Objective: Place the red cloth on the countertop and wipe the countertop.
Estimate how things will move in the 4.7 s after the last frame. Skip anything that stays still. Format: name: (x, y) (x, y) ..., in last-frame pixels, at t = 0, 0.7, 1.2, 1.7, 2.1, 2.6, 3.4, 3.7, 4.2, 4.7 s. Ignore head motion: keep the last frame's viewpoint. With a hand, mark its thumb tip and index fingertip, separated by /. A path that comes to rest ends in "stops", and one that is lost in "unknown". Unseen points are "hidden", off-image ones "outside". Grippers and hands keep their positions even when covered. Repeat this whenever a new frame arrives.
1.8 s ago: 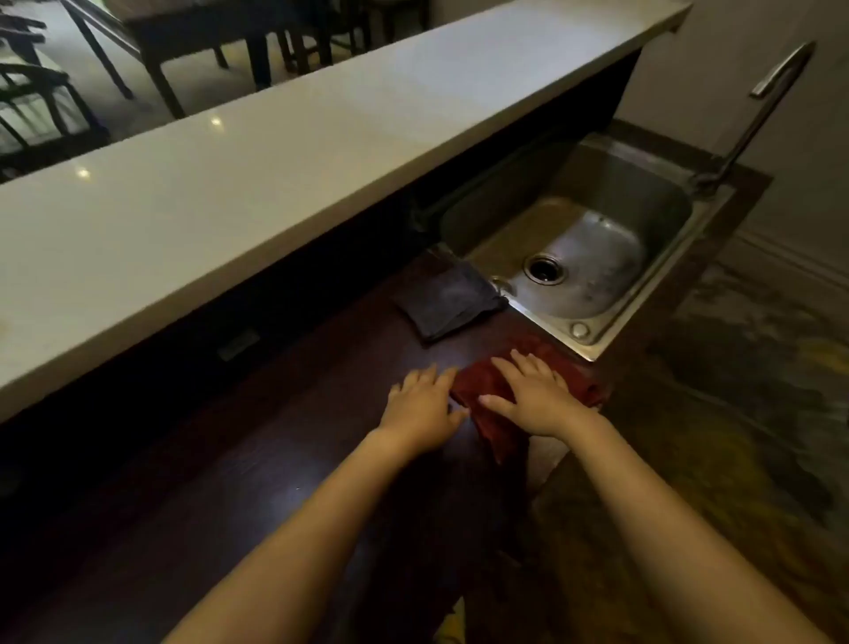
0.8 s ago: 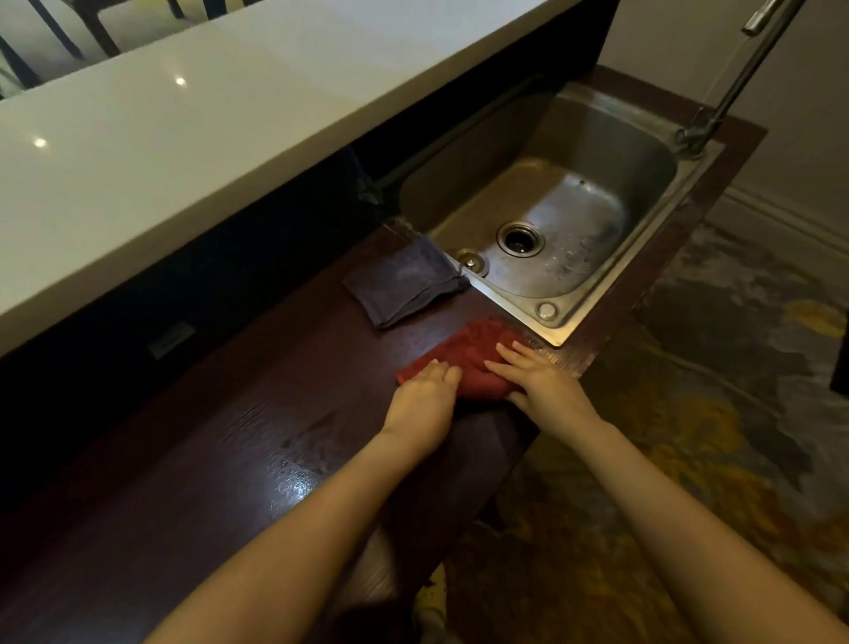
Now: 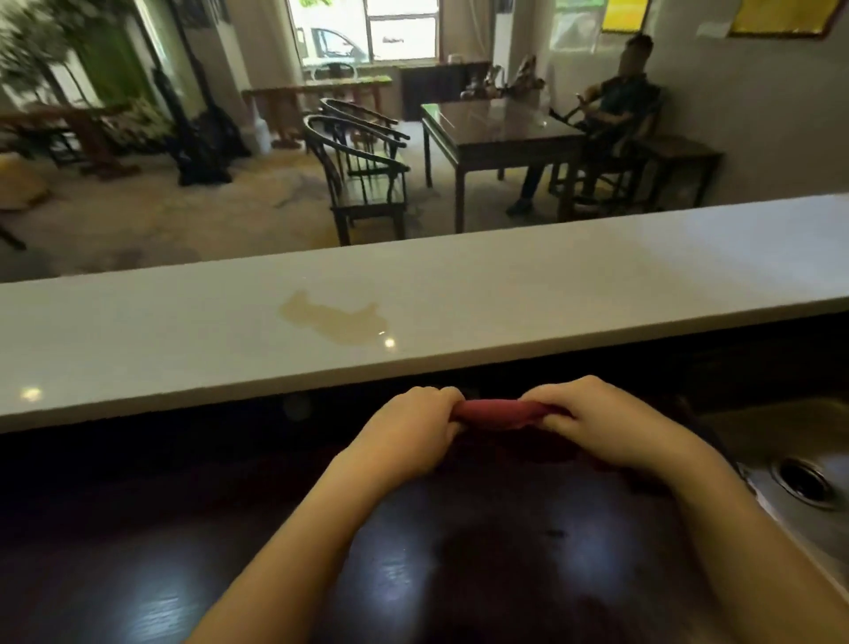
red cloth: (501, 414) (311, 282) (302, 328) (316, 330) (316, 335) (276, 335) (243, 301) (245, 294) (255, 286) (326, 300)
left hand: (465, 416)/(465, 407) (280, 290)/(293, 287) (306, 364)/(294, 322) (295, 348)/(293, 320) (248, 335)/(249, 303) (182, 328)/(183, 308) (176, 324)/(170, 306) stops
right hand: (537, 421)/(512, 415) (341, 278)/(318, 272) (313, 352)/(327, 324) (292, 339)/(294, 314) (284, 339)/(286, 314) (231, 351)/(237, 316) (195, 316)/(206, 288) (197, 307)/(209, 280) (206, 294)/(225, 272) (281, 307)/(300, 283)

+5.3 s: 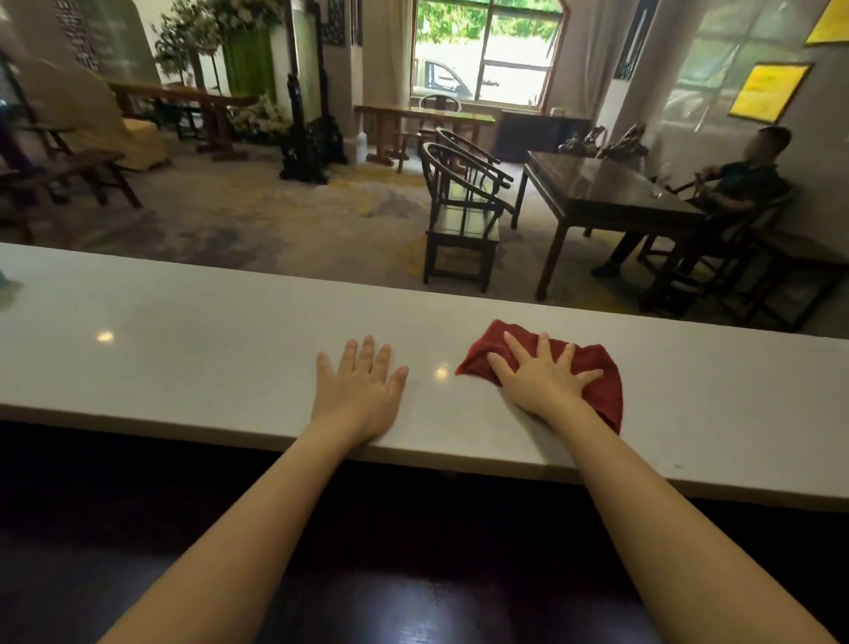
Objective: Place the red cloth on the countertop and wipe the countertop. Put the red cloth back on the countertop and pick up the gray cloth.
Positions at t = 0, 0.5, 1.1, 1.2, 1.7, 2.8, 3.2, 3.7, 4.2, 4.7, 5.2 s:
red cloth: (547, 372) (467, 322) (422, 343) (416, 350) (444, 408) (396, 352) (445, 394) (488, 432) (507, 446) (832, 538) outside
left hand: (401, 365)/(385, 337) (405, 368)/(386, 336) (360, 372)/(326, 339) (351, 381)/(325, 343) (346, 394)/(321, 349) (346, 393)/(319, 347) (348, 394)/(321, 348) (354, 392)/(325, 345) (478, 482)/(508, 419) (760, 524)/(774, 496) outside
right hand: (491, 354)/(509, 329) (417, 311)/(435, 294) (371, 345)/(376, 319) (364, 355)/(368, 325) (388, 412)/(386, 372) (345, 365)/(339, 334) (391, 410)/(383, 370) (443, 469)/(442, 393) (560, 486)/(524, 428) outside outside

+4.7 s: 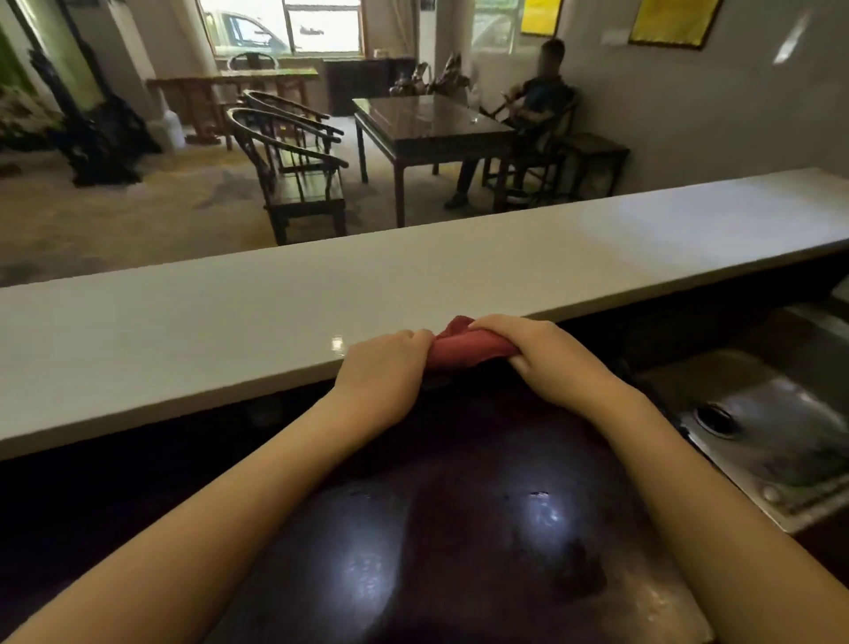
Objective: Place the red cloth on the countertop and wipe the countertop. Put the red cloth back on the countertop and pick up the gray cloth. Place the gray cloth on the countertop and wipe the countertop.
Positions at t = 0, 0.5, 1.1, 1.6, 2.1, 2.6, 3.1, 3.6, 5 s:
red cloth: (467, 347) (707, 409) (709, 499) (702, 512) (686, 516) (686, 516) (686, 516) (686, 516) hidden
gray cloth: hidden hidden (627, 408) (627, 408) (627, 408) (624, 400) (600, 389) (461, 327) (223, 341)
left hand: (418, 356)/(432, 332) (654, 395)/(659, 384) (674, 499)/(683, 473) (721, 565)/(681, 492) (627, 435)/(611, 392) (602, 416)/(609, 393) (567, 394)/(571, 378) (412, 338)/(427, 331) (211, 373)/(216, 331)
right hand: (504, 351)/(467, 320) (745, 422)/(714, 405) (755, 539)/(729, 497) (721, 561)/(725, 502) (659, 430)/(641, 396) (656, 421)/(635, 394) (629, 392)/(603, 370) (492, 328)/(465, 332) (209, 319)/(218, 315)

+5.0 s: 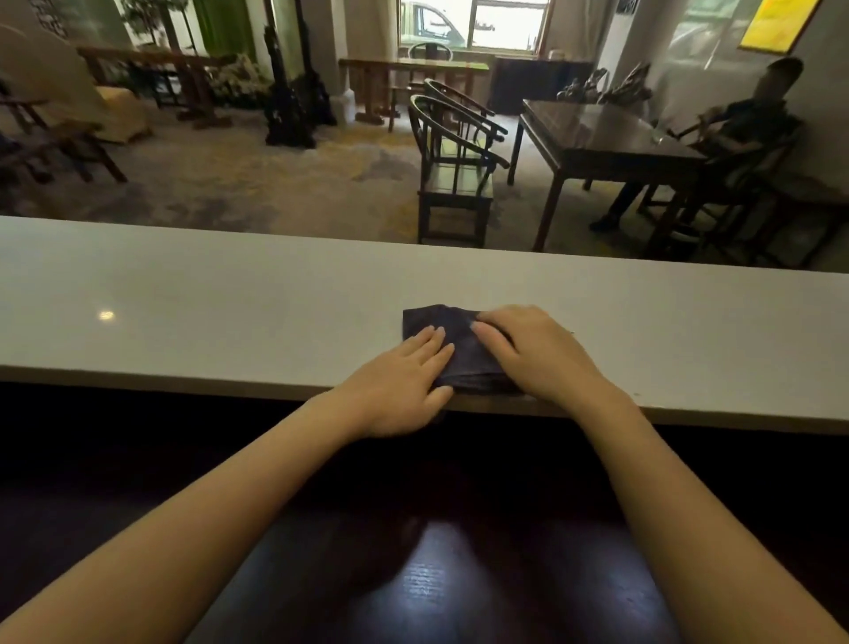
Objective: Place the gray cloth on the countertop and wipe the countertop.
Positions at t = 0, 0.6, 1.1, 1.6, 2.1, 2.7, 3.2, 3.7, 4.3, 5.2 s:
gray cloth: (471, 348) (472, 371) (351, 360) (463, 322) (356, 279) (449, 296) (339, 290) (282, 308) (215, 314) (293, 334)
left hand: (451, 376)/(455, 332) (287, 326)/(279, 294) (282, 322)/(280, 295) (286, 324)/(278, 294) (287, 323)/(278, 291) (287, 325)/(276, 292) (288, 324)/(262, 288) (206, 337)/(180, 302) (145, 330)/(130, 301) (239, 329)/(252, 289)
right hand: (470, 324)/(466, 318) (430, 392)/(417, 343) (298, 390)/(286, 336) (410, 319)/(419, 289) (311, 281)/(315, 259) (406, 295)/(408, 272) (286, 290)/(297, 266) (225, 312)/(236, 285) (149, 317)/(156, 291) (232, 342)/(231, 310)

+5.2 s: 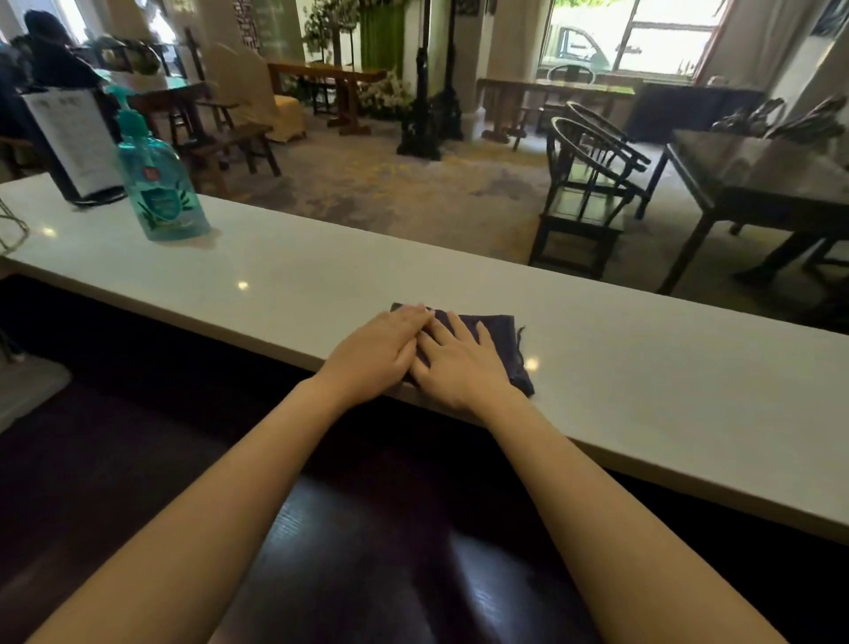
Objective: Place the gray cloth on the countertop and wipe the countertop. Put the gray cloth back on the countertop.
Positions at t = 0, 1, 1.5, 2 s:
gray cloth: (460, 351) outside outside outside
left hand: (414, 336)/(429, 299) outside outside outside
right hand: (406, 347)/(404, 314) outside outside outside

